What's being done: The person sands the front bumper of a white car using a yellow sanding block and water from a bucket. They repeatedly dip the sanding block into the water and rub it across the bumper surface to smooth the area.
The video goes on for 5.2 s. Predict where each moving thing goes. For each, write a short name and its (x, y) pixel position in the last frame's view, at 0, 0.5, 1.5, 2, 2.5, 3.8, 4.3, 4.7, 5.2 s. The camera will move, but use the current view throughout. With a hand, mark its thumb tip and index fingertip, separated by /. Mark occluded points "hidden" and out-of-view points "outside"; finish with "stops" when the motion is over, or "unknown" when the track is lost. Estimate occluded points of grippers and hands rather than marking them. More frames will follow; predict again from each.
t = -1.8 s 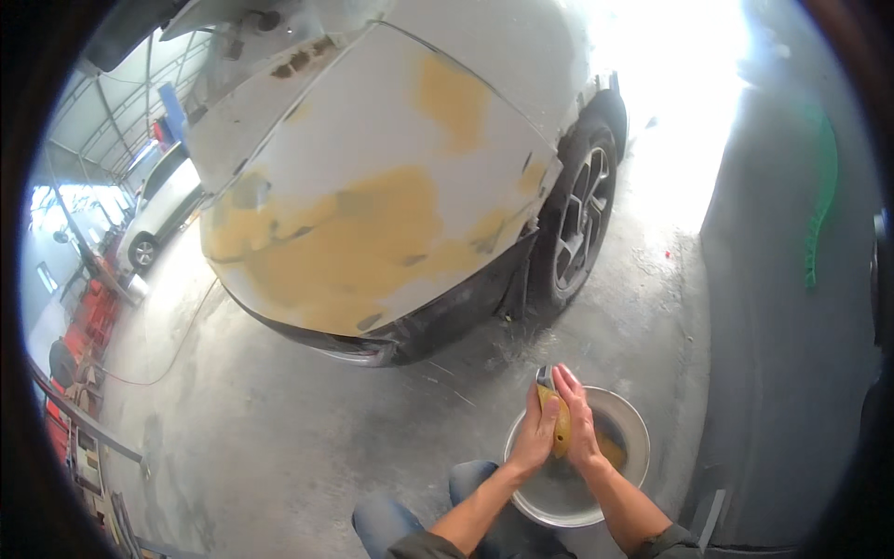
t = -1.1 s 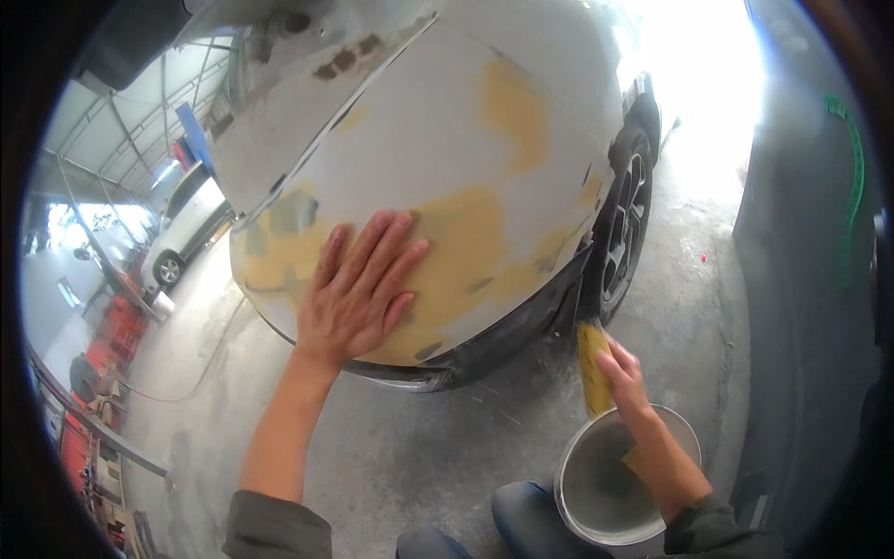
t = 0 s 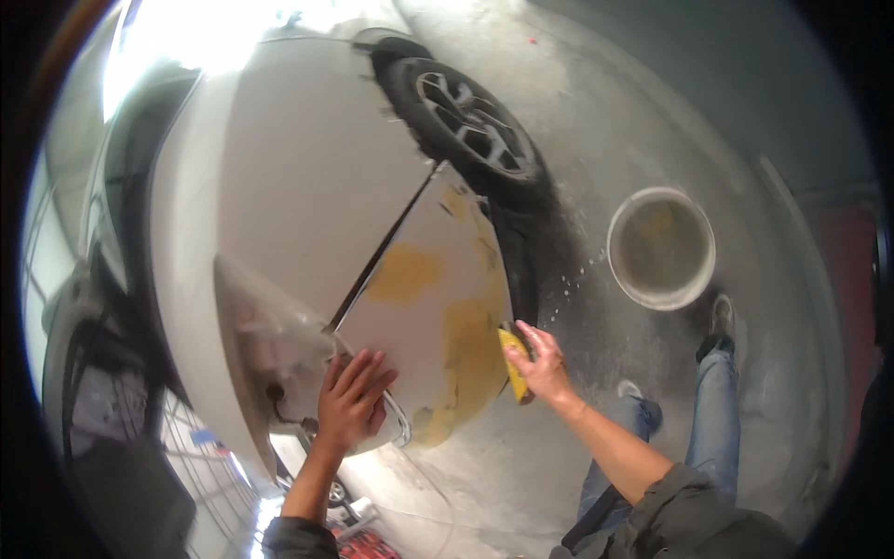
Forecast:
yellow sanding block with sandpaper: (517, 365) (472, 340) (464, 365) (488, 294) (483, 341) (460, 355) (472, 304) (470, 273) (487, 333)
left hand: (373, 397)/(390, 375) (371, 409)/(381, 381) (369, 409)/(367, 398) (375, 408)/(365, 401) (372, 412)/(357, 403) (371, 416)/(355, 402) (371, 415)/(357, 400) (373, 414)/(355, 396) (367, 420)/(349, 399)
right hand: (505, 351)/(520, 323) (460, 344)/(474, 315) (449, 378)/(460, 347) (476, 295)/(489, 273) (468, 348)/(481, 322) (451, 371)/(452, 340) (458, 322)/(464, 293) (457, 286)/(464, 258) (472, 343)/(484, 318)

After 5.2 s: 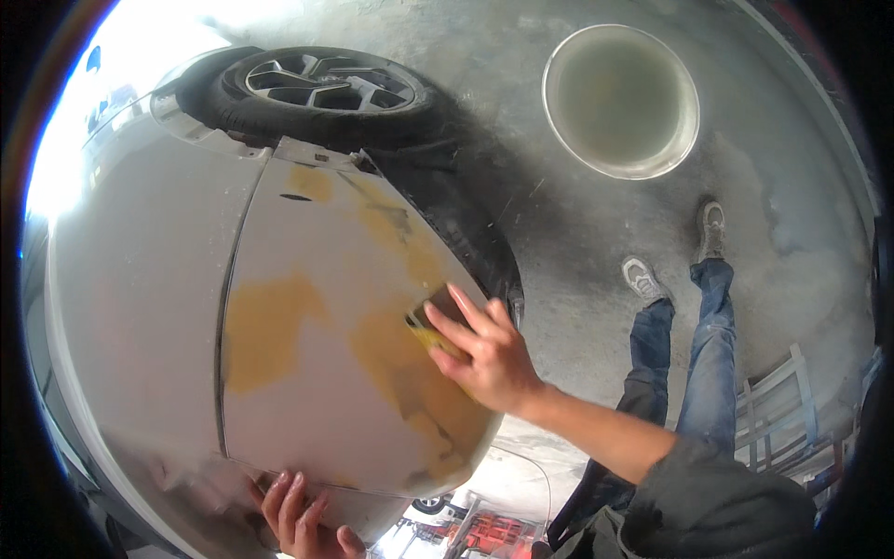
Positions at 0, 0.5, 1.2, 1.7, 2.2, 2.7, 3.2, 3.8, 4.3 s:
yellow sanding block with sandpaper: (443, 326) (390, 238) (414, 267) (555, 386) (634, 165) (652, 111) (516, 167) (639, 211) (550, 266)
left hand: (342, 526)/(316, 500) (339, 525)/(313, 498) (337, 532)/(312, 503) (429, 435)/(394, 379) (452, 416)/(423, 359) (466, 415)/(439, 364) (439, 289)/(401, 237) (472, 351)/(440, 287) (434, 363)/(391, 307)
right hand: (429, 350)/(426, 308) (386, 265)/(377, 229) (406, 299)/(400, 256) (547, 406)/(539, 371) (626, 169)/(619, 140) (644, 124)/(642, 120) (525, 200)/(466, 179) (646, 247)/(624, 194) (530, 275)/(519, 220)

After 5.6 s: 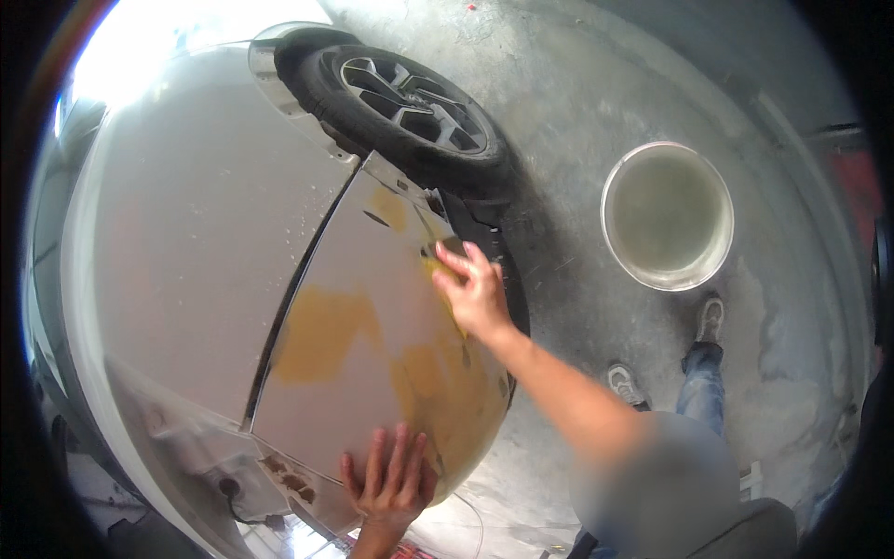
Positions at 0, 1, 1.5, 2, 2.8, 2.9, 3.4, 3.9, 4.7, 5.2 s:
yellow sanding block with sandpaper: (448, 279) (466, 327) (467, 331) (458, 343) (440, 306) (440, 372) (426, 327) (440, 333) (569, 455) (479, 413)
left hand: (412, 463)/(415, 438) (403, 448)/(411, 432) (401, 451)/(411, 441) (399, 458)/(407, 446) (409, 461)/(416, 452) (403, 463)/(410, 454) (402, 464)/(410, 455) (404, 461)/(414, 449) (472, 418)/(470, 366) (415, 471)/(413, 450)
right hand: (432, 272)/(437, 243) (450, 340)/(454, 305) (454, 333)/(462, 304) (443, 354)/(449, 321) (428, 326)/(430, 291) (426, 391)/(425, 358) (415, 350)/(414, 313) (421, 357)/(424, 316) (558, 451)/(565, 419) (468, 432)/(475, 406)

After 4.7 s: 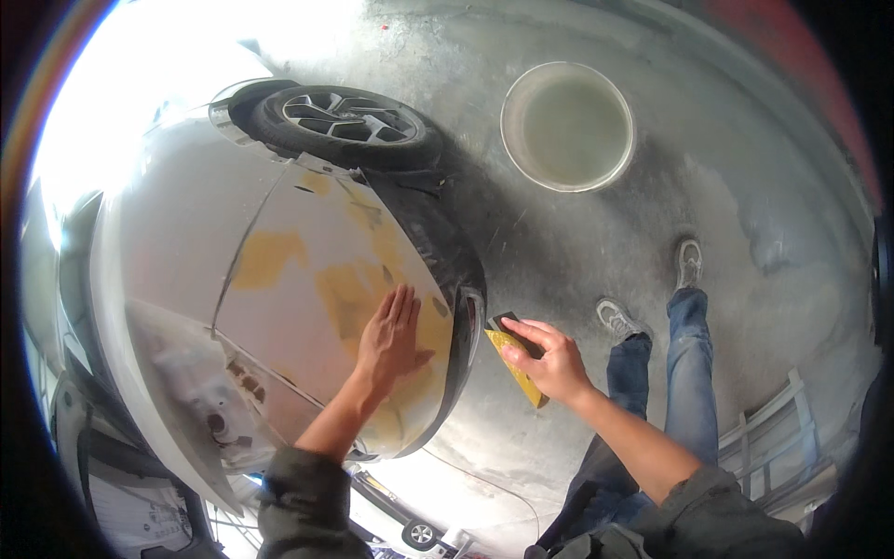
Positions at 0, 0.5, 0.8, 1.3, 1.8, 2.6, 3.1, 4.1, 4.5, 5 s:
yellow sanding block with sandpaper: (518, 358) (423, 334) (425, 325) (409, 271) (413, 292) (422, 329) (399, 264) (387, 240) (470, 351) (553, 347)
left hand: (429, 350)/(413, 299) (377, 401)/(370, 378) (377, 411)/(376, 393) (380, 408)/(379, 395) (377, 409)/(376, 397) (372, 410)/(372, 401) (374, 411)/(374, 399) (373, 409)/(375, 399) (387, 402)/(370, 365) (426, 337)/(414, 288)
right hand: (501, 353)/(504, 321) (418, 355)/(416, 325) (419, 345)/(417, 317) (404, 285)/(400, 253) (410, 315)/(409, 285) (416, 352)/(413, 324) (405, 291)/(402, 261) (409, 309)/(407, 281) (468, 378)/(464, 349) (548, 360)/(546, 332)

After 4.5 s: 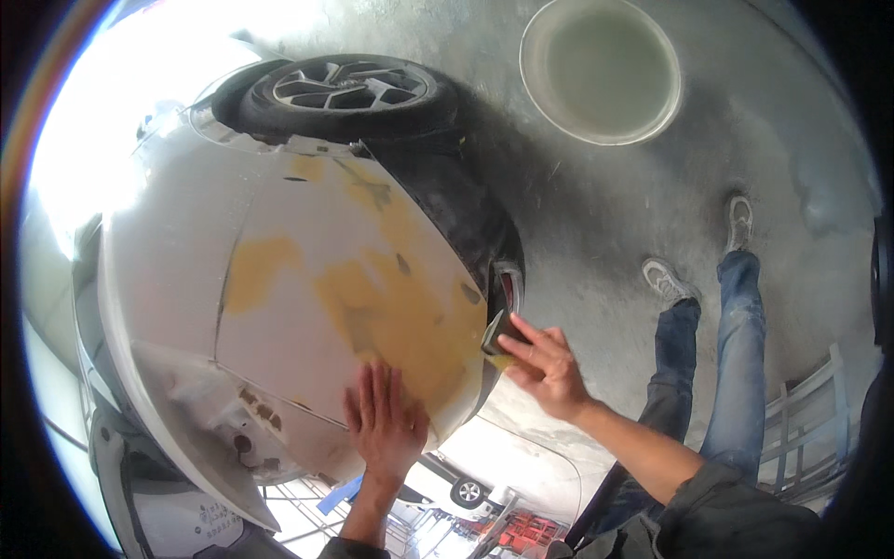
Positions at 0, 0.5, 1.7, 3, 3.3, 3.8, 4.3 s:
yellow sanding block with sandpaper: (504, 344) (600, 341) (623, 103) (383, 203) (393, 241) (404, 222) (416, 253)
left hand: (416, 404)/(393, 369) (454, 326)/(435, 272) (511, 321)/(493, 287) (369, 405)/(353, 379) (372, 401)/(353, 375) (367, 404)/(347, 379) (365, 401)/(346, 377)
right hand: (503, 375)/(497, 343) (594, 358)/(591, 322) (621, 106)/(615, 77) (388, 247)/(378, 215) (391, 268)/(382, 233) (401, 251)/(397, 219) (410, 275)/(405, 240)

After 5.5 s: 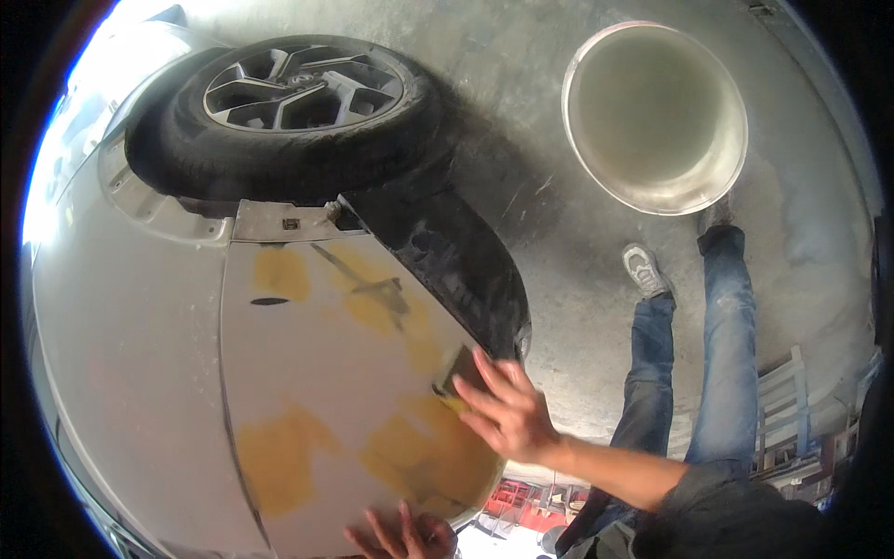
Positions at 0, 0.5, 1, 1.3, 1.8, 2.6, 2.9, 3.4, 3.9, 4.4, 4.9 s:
yellow sanding block with sandpaper: (464, 382) (418, 322) (448, 368) (416, 338) (661, 127) (438, 376) (398, 290) (406, 331) (530, 358) (692, 114) (474, 335)
left hand: (434, 515)/(404, 500) (436, 518)/(399, 498) (424, 517)/(395, 499) (422, 520)/(397, 502) (424, 523)/(397, 509) (425, 497)/(416, 479) (433, 500)/(423, 483) (438, 505)/(422, 485) (436, 510)/(422, 491) (440, 522)/(426, 508) (466, 476)/(440, 445)
right hand: (457, 404)/(446, 370) (433, 370)/(418, 337) (445, 397)/(431, 364) (430, 382)/(412, 348) (661, 128)/(658, 99) (425, 385)/(418, 332) (386, 309)/(383, 269) (388, 330)/(381, 291) (532, 355)/(525, 311) (688, 128)/(677, 108) (467, 373)/(430, 358)

